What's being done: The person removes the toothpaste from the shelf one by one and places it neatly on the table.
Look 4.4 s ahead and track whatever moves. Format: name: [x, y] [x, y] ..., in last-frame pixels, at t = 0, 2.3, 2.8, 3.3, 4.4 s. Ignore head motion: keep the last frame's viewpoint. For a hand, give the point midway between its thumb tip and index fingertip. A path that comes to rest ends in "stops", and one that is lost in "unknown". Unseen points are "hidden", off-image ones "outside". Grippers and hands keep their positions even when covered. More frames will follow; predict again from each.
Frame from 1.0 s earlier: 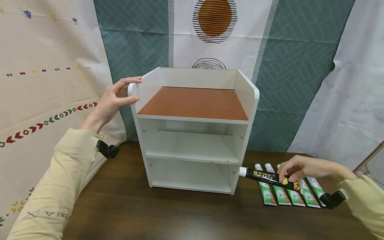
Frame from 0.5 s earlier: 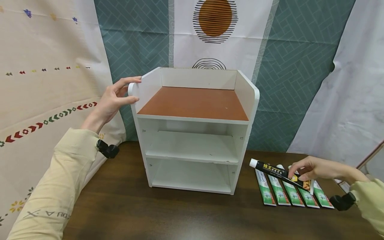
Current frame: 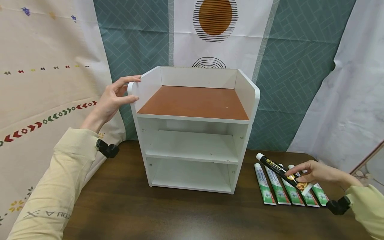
black toothpaste tube: [283, 173] hidden [330, 187] stops

